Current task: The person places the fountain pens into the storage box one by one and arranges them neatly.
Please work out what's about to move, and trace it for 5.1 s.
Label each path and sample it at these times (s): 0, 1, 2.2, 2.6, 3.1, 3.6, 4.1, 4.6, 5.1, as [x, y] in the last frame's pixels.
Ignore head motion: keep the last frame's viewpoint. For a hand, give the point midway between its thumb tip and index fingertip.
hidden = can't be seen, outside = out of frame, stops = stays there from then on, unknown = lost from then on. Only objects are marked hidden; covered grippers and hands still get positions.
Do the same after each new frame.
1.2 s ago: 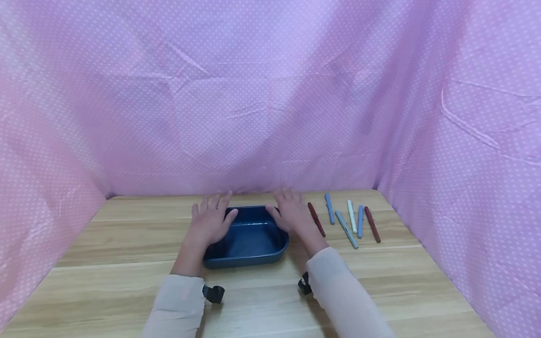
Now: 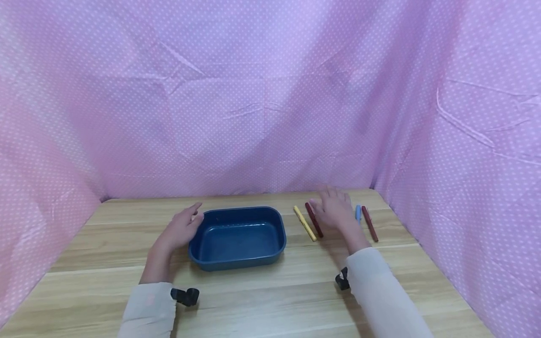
dark red fountain pen: [370, 223] [370, 223] [370, 223] [370, 223] [369, 224] [369, 223] [370, 220] [368, 216] [358, 211]
left hand: [198, 209] [197, 217] stops
right hand: [315, 194] [347, 196] [366, 207] [369, 214] [369, 221] [370, 222] [369, 219] [367, 213] [356, 209]

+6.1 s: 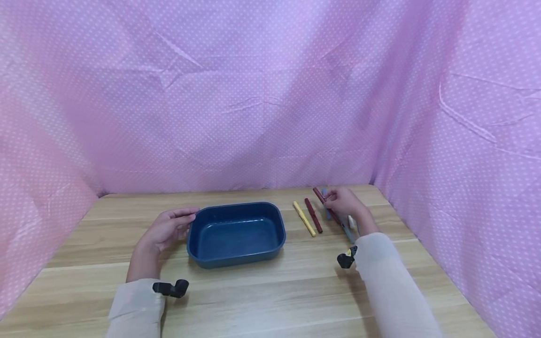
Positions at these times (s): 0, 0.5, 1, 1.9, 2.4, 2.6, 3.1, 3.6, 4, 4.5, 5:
dark red fountain pen: [327, 206] [318, 205] [310, 204] [294, 204] [286, 204] [280, 205] [270, 209] [258, 214] [250, 218] [243, 223] [231, 229]
right hand: [324, 203] [314, 202] [307, 201] [290, 202] [281, 201] [275, 203] [265, 206] [252, 212] [245, 217] [236, 223] [224, 228]

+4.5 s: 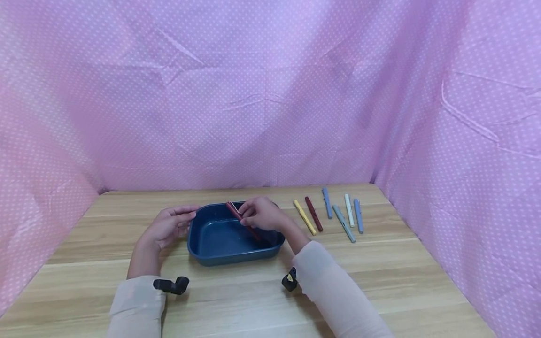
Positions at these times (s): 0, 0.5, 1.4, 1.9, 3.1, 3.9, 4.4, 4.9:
dark red fountain pen: [243, 221] [232, 227] [214, 229] [207, 232] [208, 237] stops
right hand: [236, 221] [224, 226] [207, 226] [200, 229] [204, 239] [210, 237] [215, 229] [225, 219]

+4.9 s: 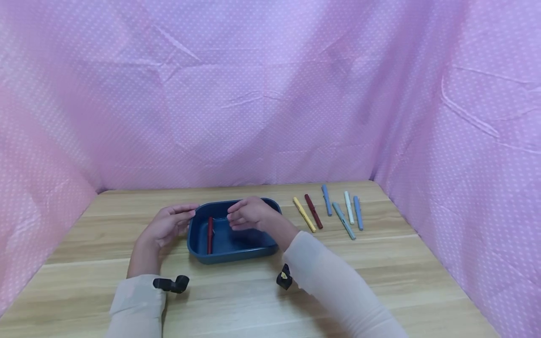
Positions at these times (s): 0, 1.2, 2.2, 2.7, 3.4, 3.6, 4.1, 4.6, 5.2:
right hand: [224, 217] [254, 195] [294, 188] [312, 187] [331, 191] [340, 195] [354, 201] [360, 204] [361, 206]

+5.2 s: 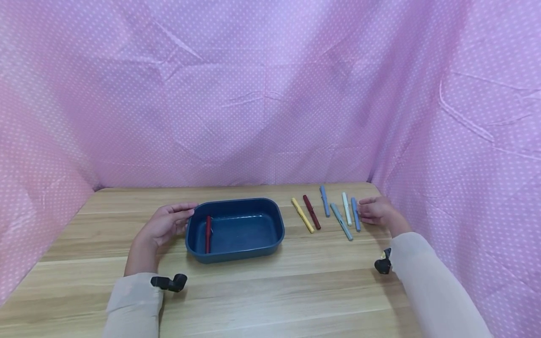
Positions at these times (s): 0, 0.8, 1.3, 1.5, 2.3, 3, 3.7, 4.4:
light blue fountain pen: [356, 214] [357, 214] [357, 215] [358, 213] [357, 211] [353, 205] [340, 201] [327, 206]
right hand: [359, 207] [355, 209] [355, 213] [357, 212] [356, 208] [351, 202] [337, 198] [323, 203]

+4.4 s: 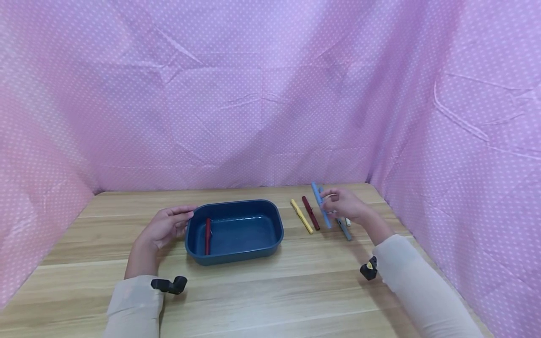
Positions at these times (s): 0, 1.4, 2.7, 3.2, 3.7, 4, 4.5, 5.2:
light blue fountain pen: [322, 205] [297, 202] [272, 198] [259, 200] [252, 208] [248, 209] [240, 214] [229, 220]
right hand: [321, 203] [294, 199] [268, 195] [255, 198] [248, 205] [243, 207] [235, 211] [225, 218]

